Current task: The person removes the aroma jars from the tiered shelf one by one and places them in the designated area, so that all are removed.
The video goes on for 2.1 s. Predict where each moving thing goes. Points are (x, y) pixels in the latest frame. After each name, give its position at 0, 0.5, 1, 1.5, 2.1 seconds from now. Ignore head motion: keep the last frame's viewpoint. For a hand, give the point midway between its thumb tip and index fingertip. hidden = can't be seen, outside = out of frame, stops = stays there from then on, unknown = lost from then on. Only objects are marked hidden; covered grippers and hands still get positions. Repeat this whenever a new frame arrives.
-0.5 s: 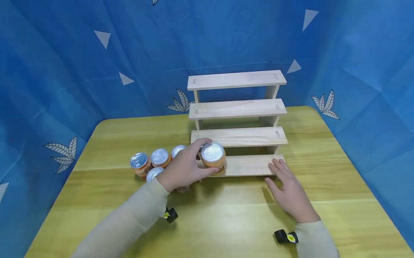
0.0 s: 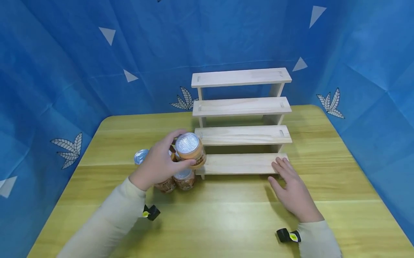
orange aroma jar with foil lid: (190, 150) (155, 160) (134, 172) (132, 175) (141, 179)
left hand: (194, 146) (157, 154) (134, 167) (133, 170) (145, 174)

